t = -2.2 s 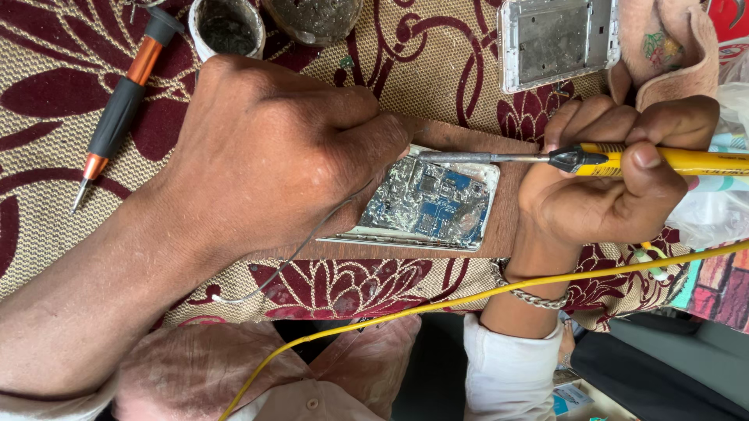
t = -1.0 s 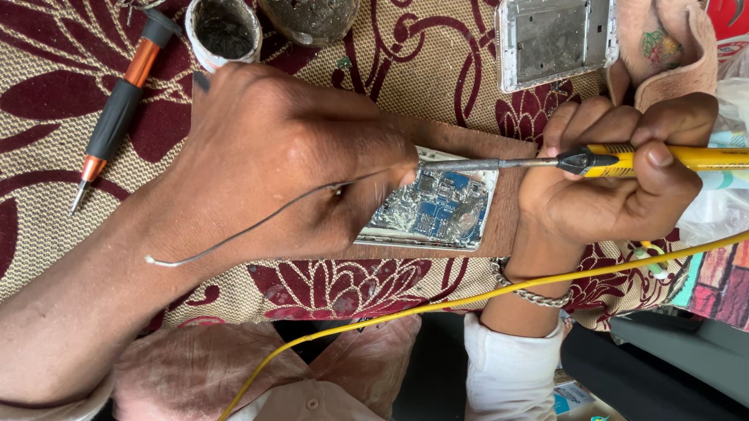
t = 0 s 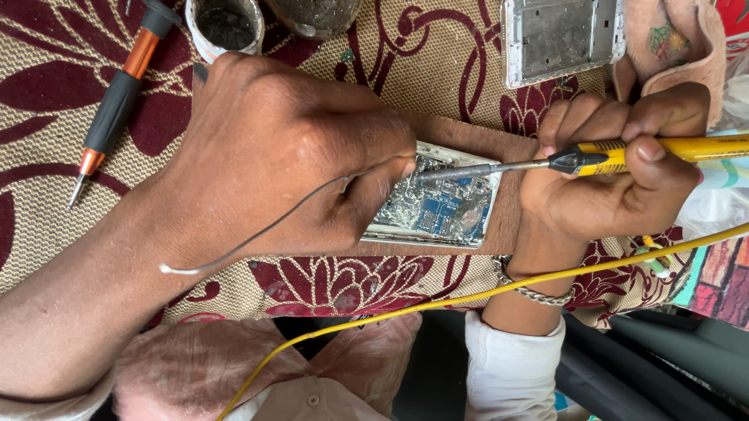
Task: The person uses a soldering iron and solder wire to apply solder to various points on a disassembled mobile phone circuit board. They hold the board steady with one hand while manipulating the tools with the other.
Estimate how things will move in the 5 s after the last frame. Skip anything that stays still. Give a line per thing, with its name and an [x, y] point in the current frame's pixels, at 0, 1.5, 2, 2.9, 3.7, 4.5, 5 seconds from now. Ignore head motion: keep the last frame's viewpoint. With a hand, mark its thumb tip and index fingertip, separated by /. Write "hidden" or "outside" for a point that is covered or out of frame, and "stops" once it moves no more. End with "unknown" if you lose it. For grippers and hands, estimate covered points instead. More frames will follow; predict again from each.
yellow soldering iron: [599, 157] [600, 146] [603, 137] [601, 140] [603, 138] [605, 145] [592, 148]
solder wire: [288, 214] [313, 232] [313, 232] [315, 232] [303, 211] [308, 189] [321, 181]
left hand: [388, 163]/[394, 154] [379, 149]/[391, 139] [381, 147]/[394, 133] [386, 146]/[396, 128] [386, 169]/[395, 159] [402, 165]/[422, 159] [419, 164]/[431, 152]
right hand: [654, 144]/[630, 136] [656, 118]/[627, 125] [655, 106]/[621, 120] [650, 112]/[621, 123] [652, 110]/[631, 113] [645, 123]/[649, 94] [631, 128]/[621, 139]

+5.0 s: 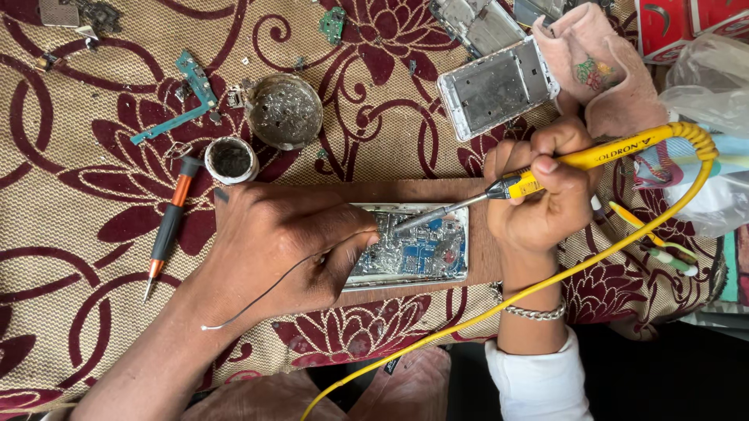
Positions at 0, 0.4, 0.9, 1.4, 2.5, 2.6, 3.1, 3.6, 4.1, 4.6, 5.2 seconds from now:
yellow soldering iron: [523, 184] [524, 188] [523, 190] [496, 202] [511, 187] [510, 186] [537, 200] [514, 205] [508, 204] [508, 206] [504, 201]
solder wire: [286, 275] [291, 273] [284, 266] [264, 270] [221, 266] [222, 273] [198, 276] [215, 291] [217, 287] stops
left hand: [361, 241]/[366, 231] [358, 242]/[370, 230] [365, 229]/[368, 232] [342, 241]/[346, 246] [344, 231]/[337, 219] [343, 223]/[336, 214] [306, 229]/[301, 221] [320, 247]/[313, 234] [313, 245]/[309, 232] [316, 240]/[312, 227] [312, 245]/[306, 232]
right hand: [546, 162]/[548, 169] [553, 165]/[549, 170] [553, 168]/[546, 168] [517, 184]/[512, 177] [537, 167]/[531, 170] [537, 166]/[529, 169] [559, 177]/[545, 184] [539, 186]/[533, 193] [532, 185]/[530, 196] [534, 185]/[528, 199] [525, 177]/[520, 187]

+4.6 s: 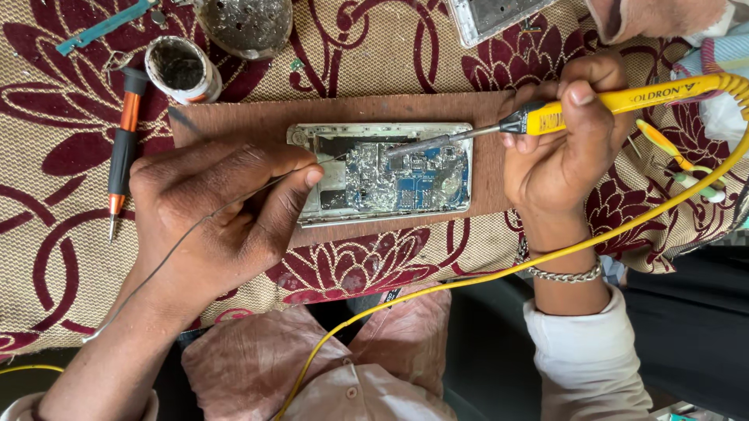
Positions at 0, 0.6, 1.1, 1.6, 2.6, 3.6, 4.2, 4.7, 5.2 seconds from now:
yellow soldering iron: [545, 118] [541, 111] [541, 111] [550, 105] [561, 104] [541, 102] [539, 104] [541, 105] [535, 104]
left hand: [314, 168]/[308, 152] [310, 174]/[300, 158] [310, 169]/[300, 152] [307, 172]/[297, 153] [300, 167]/[293, 147] [301, 171]/[290, 151] stops
right hand: [583, 87]/[571, 108] [574, 77]/[564, 92] [578, 80]/[561, 104] [609, 83]/[554, 117] [639, 93]/[565, 108] [612, 88]/[546, 112] [609, 90]/[546, 116] [613, 95]/[547, 119] [607, 95]/[544, 122]

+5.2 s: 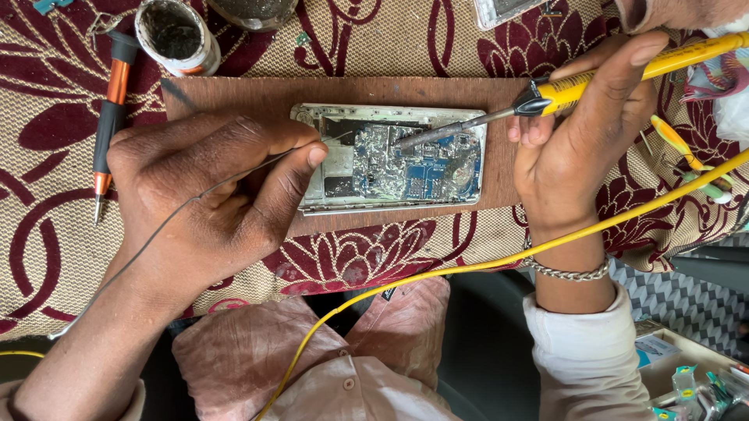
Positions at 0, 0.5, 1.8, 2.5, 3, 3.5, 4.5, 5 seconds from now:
yellow soldering iron: [561, 92] [569, 90] [563, 95] [583, 89] [562, 97] [564, 97] [567, 93] [584, 93]
right hand: [642, 85]/[566, 112] [652, 86]/[577, 88] [635, 68]/[576, 108] [635, 93]/[647, 53] [647, 93]/[576, 104] [646, 94]/[576, 112] [651, 94]/[575, 107] [679, 90]/[591, 92]

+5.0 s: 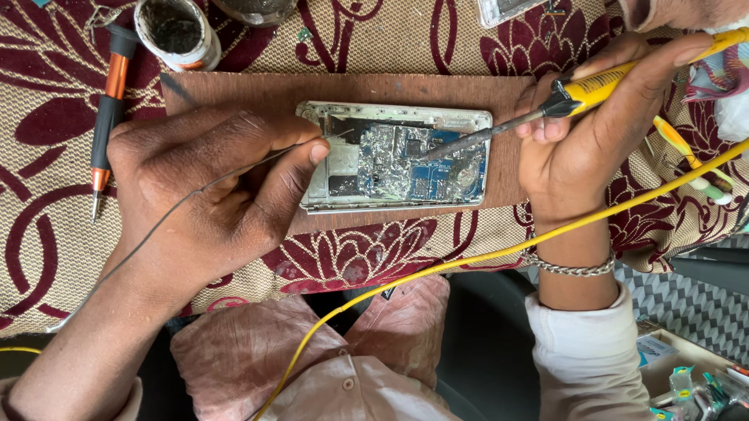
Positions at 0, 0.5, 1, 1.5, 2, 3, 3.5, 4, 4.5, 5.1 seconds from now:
yellow soldering iron: [588, 91] [570, 91] [568, 95] [573, 90] [570, 91] [581, 86] [579, 94] [572, 99] stops
right hand: [683, 90]/[595, 91] [659, 94]/[580, 99] [657, 95]/[578, 105] [595, 99]/[649, 53] [659, 93]/[583, 100] [670, 92]/[600, 71] [671, 94]/[592, 77] [674, 81]/[585, 107] [670, 81]/[585, 108] [668, 81]/[585, 106]

